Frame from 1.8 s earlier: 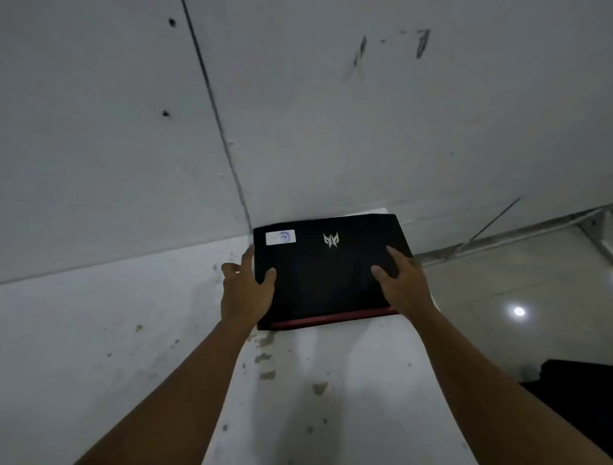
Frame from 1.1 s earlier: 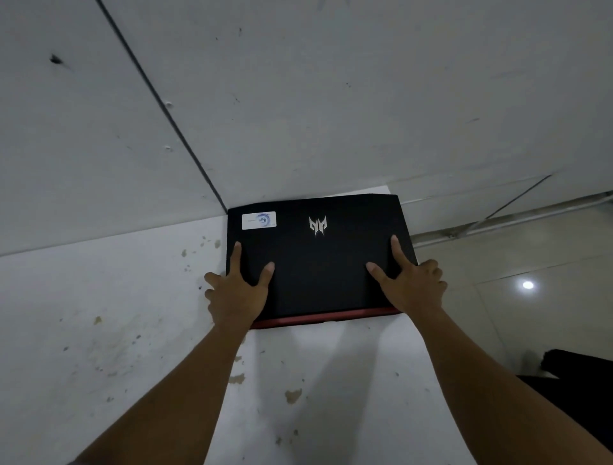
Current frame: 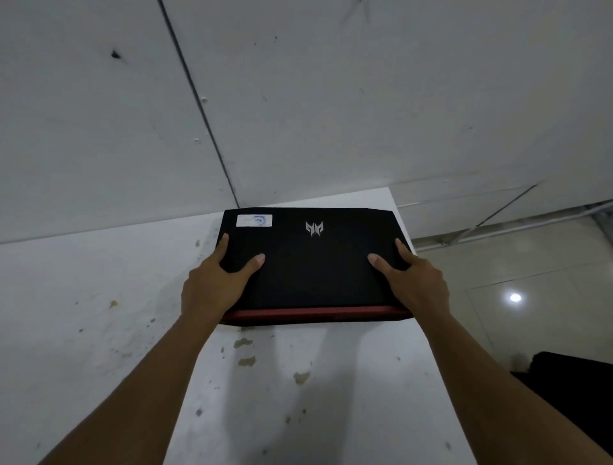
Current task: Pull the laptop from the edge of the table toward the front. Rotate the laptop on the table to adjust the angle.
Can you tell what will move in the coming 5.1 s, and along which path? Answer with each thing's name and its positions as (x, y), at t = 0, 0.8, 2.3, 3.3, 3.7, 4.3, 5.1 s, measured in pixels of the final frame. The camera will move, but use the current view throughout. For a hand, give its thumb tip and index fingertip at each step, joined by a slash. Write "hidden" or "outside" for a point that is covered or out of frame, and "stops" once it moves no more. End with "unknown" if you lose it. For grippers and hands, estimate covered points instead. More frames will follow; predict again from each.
black laptop with red trim: (315, 264) (113, 384) outside outside outside outside outside
left hand: (262, 252)/(224, 234) (10, 395)/outside outside outside outside outside outside/(61, 451)
right hand: (373, 253)/(398, 239) (209, 358)/(267, 313) outside/(228, 458) outside/(229, 452) outside/(231, 457) outside/(217, 430) (194, 462)/(232, 414)

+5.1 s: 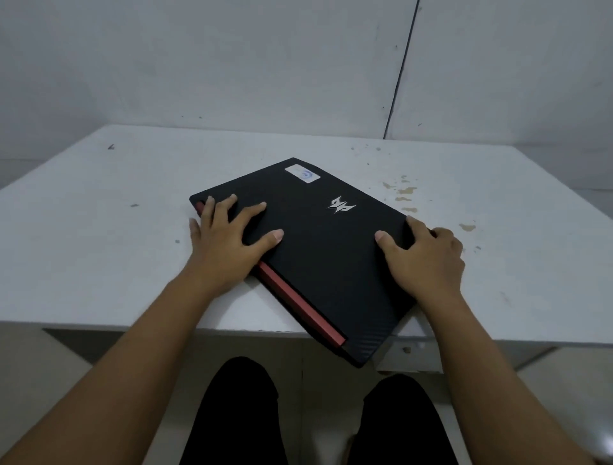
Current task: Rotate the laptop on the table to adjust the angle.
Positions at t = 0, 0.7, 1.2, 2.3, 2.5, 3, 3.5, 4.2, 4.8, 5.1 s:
black laptop with red trim: (315, 240) (310, 234) (315, 227) (329, 226) (333, 224) (322, 225) (314, 220) stops
left hand: (279, 229)/(263, 203) (400, 344)/(321, 235) (325, 332)/(318, 229) (298, 311)/(298, 235) (343, 294)/(293, 230) (302, 255)/(275, 230) (372, 319)/(318, 232) (319, 319)/(308, 233) (331, 288)/(235, 227) (315, 293)/(238, 222)
right hand: (384, 229)/(411, 216) (395, 217)/(412, 232) (402, 237)/(427, 251) (378, 272)/(409, 268) (407, 262)/(407, 258) (373, 273)/(378, 297) (396, 219)/(401, 214) (381, 192)/(402, 182) (379, 191)/(397, 182) (386, 198)/(406, 187)

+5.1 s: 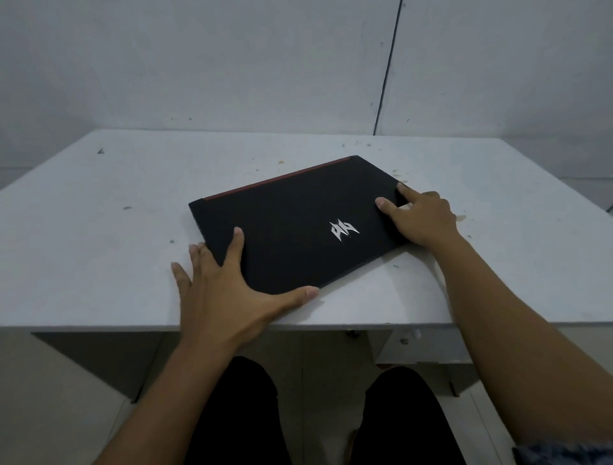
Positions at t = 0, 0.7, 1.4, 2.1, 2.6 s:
black laptop with red trim: (307, 219) (311, 225) (314, 239) (310, 254) (308, 254)
left hand: (314, 286)/(236, 221) (268, 235)/(221, 219) (241, 257)/(227, 223) (241, 347)/(216, 244) (233, 340)/(217, 246)
right hand: (380, 194)/(400, 184) (385, 205)/(403, 191) (395, 248)/(422, 227) (375, 328)/(408, 245) (373, 326)/(410, 257)

